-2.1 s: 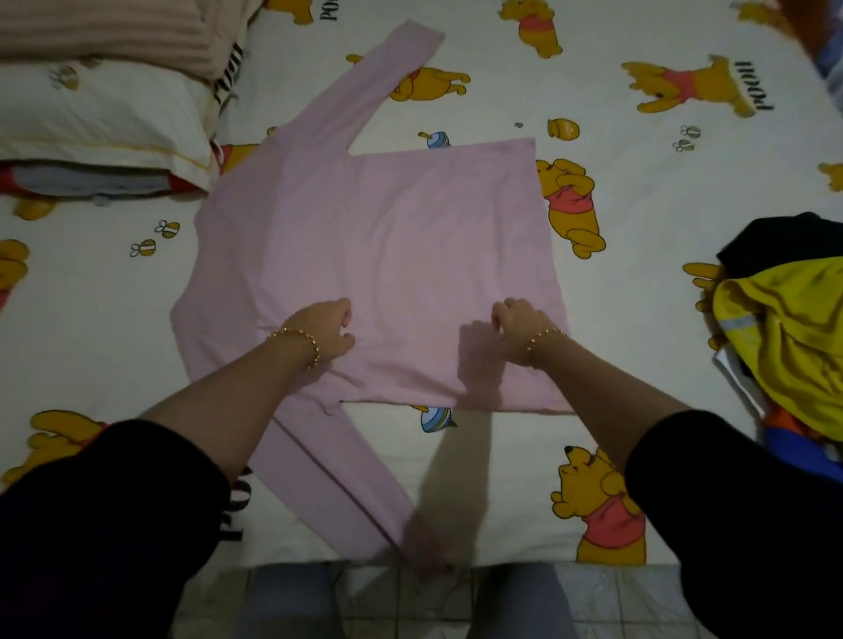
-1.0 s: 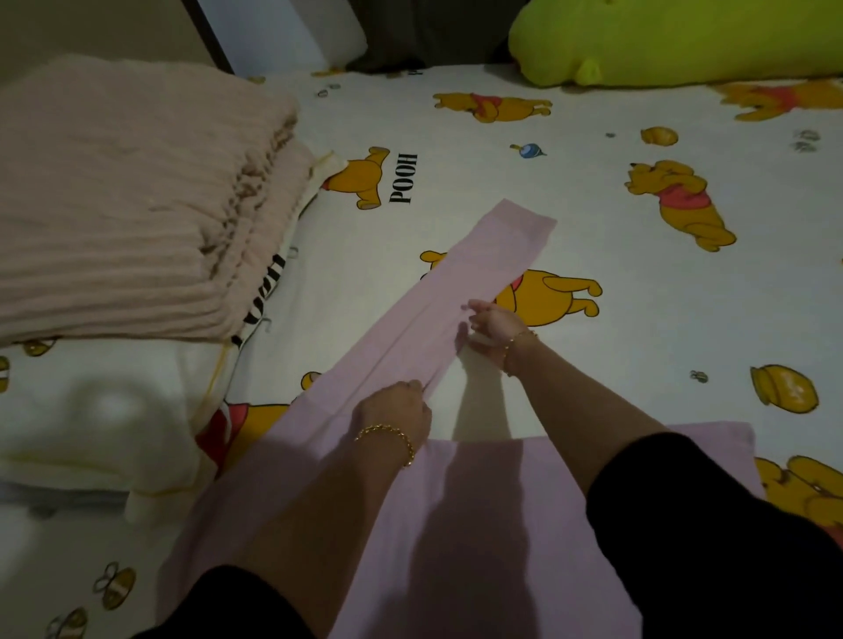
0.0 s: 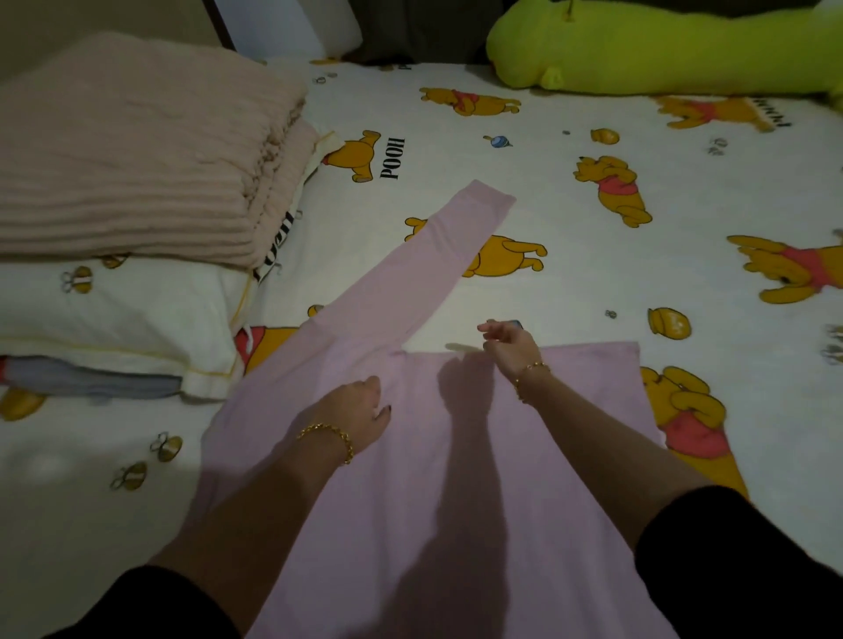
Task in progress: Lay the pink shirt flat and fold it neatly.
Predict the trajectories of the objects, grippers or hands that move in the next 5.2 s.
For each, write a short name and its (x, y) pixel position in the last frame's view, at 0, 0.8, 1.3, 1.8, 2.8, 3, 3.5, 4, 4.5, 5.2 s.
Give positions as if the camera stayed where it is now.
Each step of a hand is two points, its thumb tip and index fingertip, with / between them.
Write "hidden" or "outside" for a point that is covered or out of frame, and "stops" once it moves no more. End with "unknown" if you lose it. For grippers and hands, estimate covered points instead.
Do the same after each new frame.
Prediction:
pink long-sleeved shirt: (415, 487) (417, 607) (408, 580) (405, 611) (422, 575) (423, 539) (419, 510) (419, 512) (416, 510) (416, 532)
left hand: (388, 403)/(372, 401) outside outside outside outside/(253, 633) (244, 561)/(264, 533) (238, 536)/(220, 541) (215, 542)/(210, 535) (210, 545)/(214, 520) (322, 523)/(326, 532)
right hand: (491, 348)/(476, 333) outside outside outside outside/(640, 635) (633, 591)/(636, 569) (540, 556)/(549, 548) (538, 532)/(547, 524) (347, 592)/(366, 591) outside

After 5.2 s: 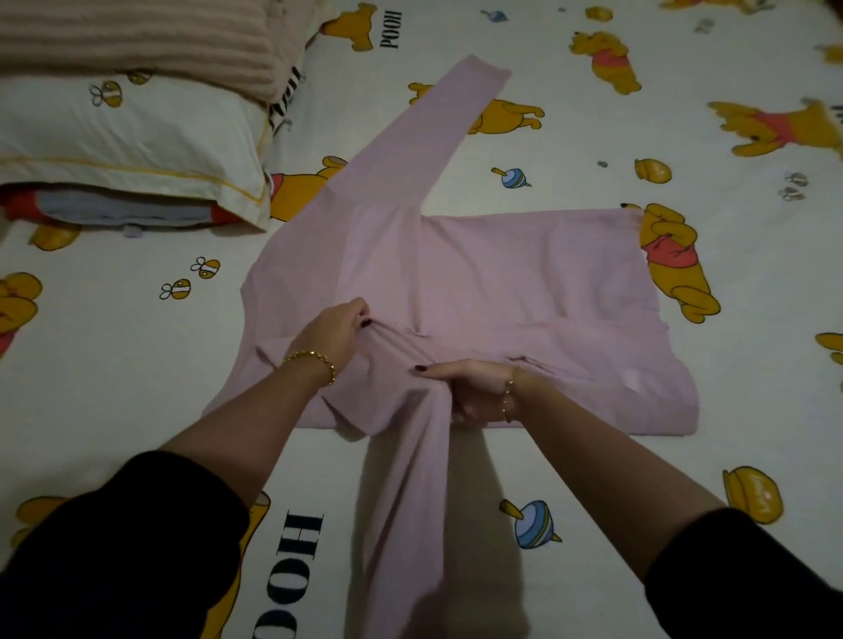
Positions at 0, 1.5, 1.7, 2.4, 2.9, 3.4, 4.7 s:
pink long-sleeved shirt: (441, 316) (444, 311) (452, 309) (448, 314) (456, 371) (451, 454) (429, 421)
left hand: (358, 313)/(362, 323) (405, 398)/(449, 343) (393, 385)/(452, 339) (384, 429)/(393, 372) (280, 462)/(350, 413) (289, 591)/(314, 525) (163, 505)/(164, 526)
right hand: (414, 379)/(406, 387) (611, 377)/(626, 332) (680, 313)/(661, 269) (577, 428)/(579, 367) (653, 470)/(628, 425) (631, 587)/(630, 510) (252, 383)/(235, 362)

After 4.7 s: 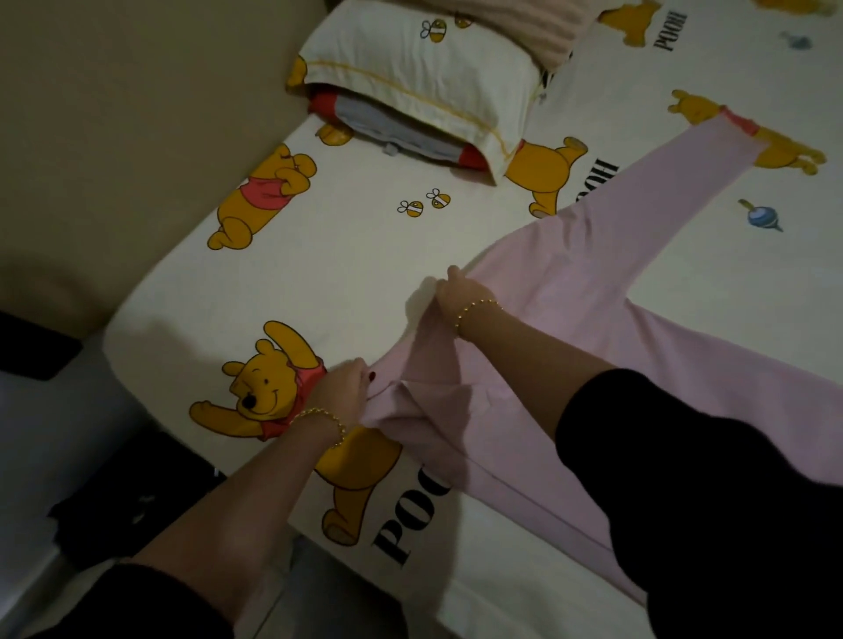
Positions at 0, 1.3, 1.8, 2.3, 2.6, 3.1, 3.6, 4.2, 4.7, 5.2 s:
pink long-sleeved shirt: (613, 408) (609, 438) (612, 440) (629, 457) (607, 481) (603, 476) (603, 474) (611, 481) (602, 475) (611, 479)
left hand: (365, 369)/(361, 385) (614, 309)/(628, 287) (619, 323)/(626, 302) (600, 348)/(615, 347) (569, 503)/(561, 463) (621, 402)/(632, 389) (616, 409)/(617, 390) (610, 471)/(612, 433) (524, 341)/(530, 325) (563, 350)/(559, 326)
right hand: (459, 306)/(448, 284) (813, 385)/(795, 381) (777, 389)/(793, 368) outside (774, 586)/(775, 569) (842, 512)/(824, 481) (835, 515)/(835, 494) (796, 576)/(817, 538) (607, 352)/(601, 314) (633, 384)/(627, 359)

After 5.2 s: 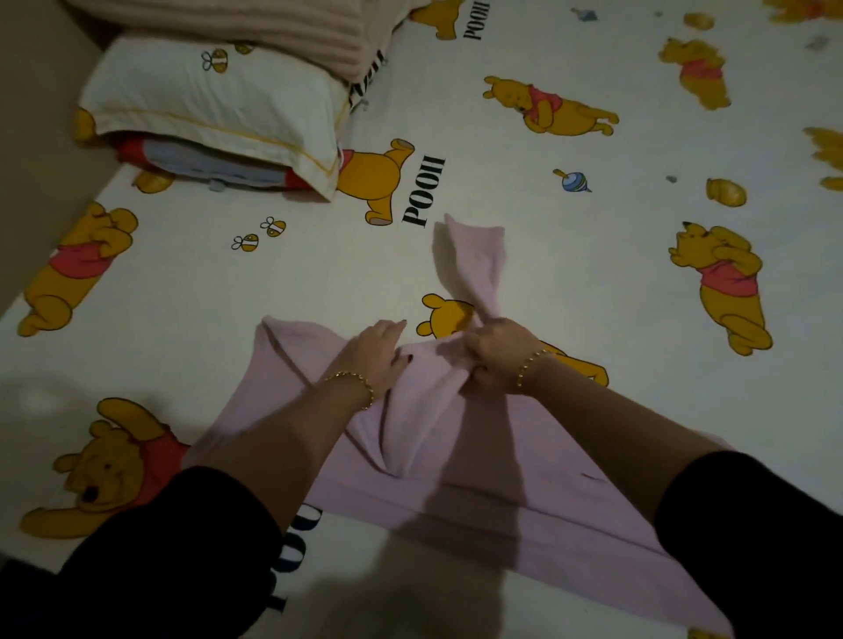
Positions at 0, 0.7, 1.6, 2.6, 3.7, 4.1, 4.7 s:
pink long-sleeved shirt: (468, 461) (478, 478) (485, 503) (471, 477) (460, 467) stops
left hand: (405, 351)/(402, 327) (429, 343)/(420, 351) (430, 438)/(416, 406) (366, 394)/(361, 379) (419, 419)/(405, 394) (419, 381)/(415, 382) (514, 480)/(509, 425)
right hand: (468, 368)/(464, 344) (467, 363)/(489, 353) (625, 477)/(651, 472) (672, 452)/(686, 431) (669, 468)/(664, 434) (690, 458)/(698, 455) (620, 503)/(655, 463)

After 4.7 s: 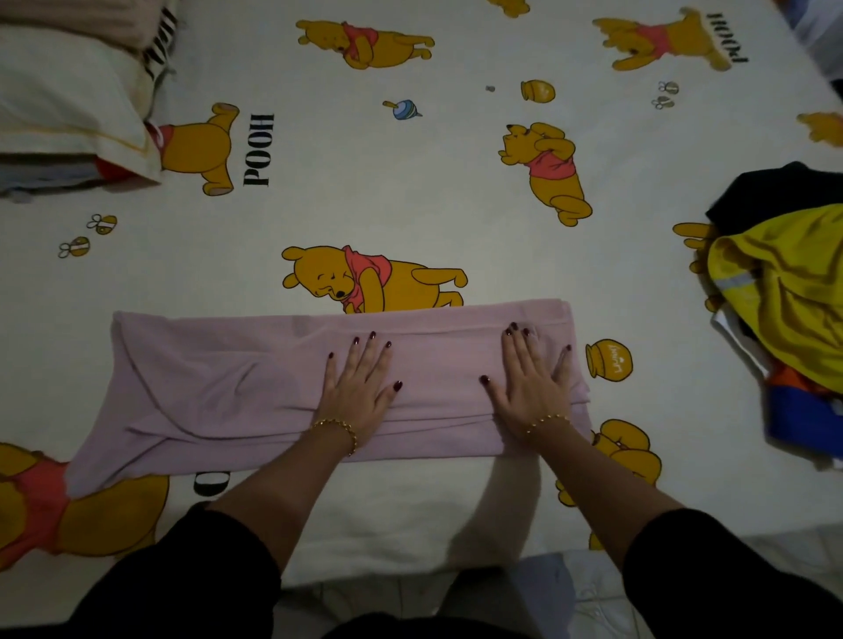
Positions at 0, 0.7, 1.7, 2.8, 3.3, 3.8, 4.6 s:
pink long-sleeved shirt: (342, 386) (344, 387) (288, 390) (180, 387) (250, 351) (362, 200) (389, 291)
left hand: (393, 382)/(384, 340) (407, 365)/(401, 343) (351, 384)/(342, 358) (105, 394)/(104, 385) (186, 385)/(195, 375) (268, 306)/(275, 294) (315, 313)/(320, 330)
right hand: (489, 372)/(513, 333) (529, 349)/(553, 360) (421, 361)/(440, 370) (213, 370)/(259, 386) (252, 318)/(292, 304) (372, 255)/(363, 227) (471, 299)/(469, 320)

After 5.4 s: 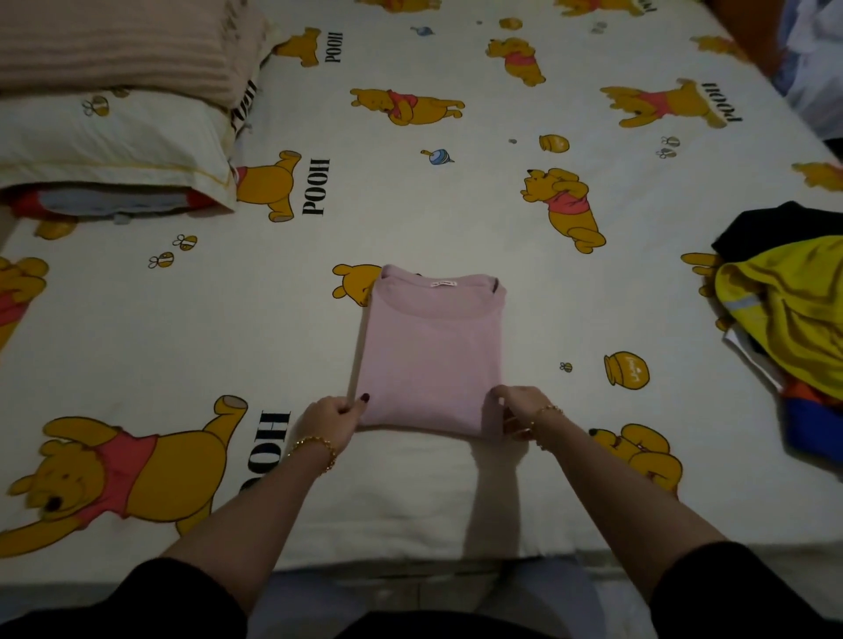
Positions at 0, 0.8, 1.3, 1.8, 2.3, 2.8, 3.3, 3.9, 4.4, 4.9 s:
pink long-sleeved shirt: (432, 353) (432, 351) (428, 354) (428, 350) (431, 350) (430, 353) (430, 352) (323, 368) (82, 432) (11, 433)
left hand: (364, 397)/(348, 430) (408, 347)/(387, 319) (376, 288)/(374, 296) (368, 318)/(357, 325) (359, 340)/(361, 349) (353, 396)/(351, 420) (381, 318)/(368, 336) (261, 336)/(264, 335) outside/(11, 399) outside
right hand: (494, 393)/(496, 409) (456, 352)/(485, 326) (500, 291)/(502, 300) (494, 323)/(497, 333) (501, 342)/(495, 360) (502, 394)/(500, 419) (485, 318)/(494, 338) (383, 330)/(397, 341) (173, 384)/(191, 400) (71, 389)/(104, 390)

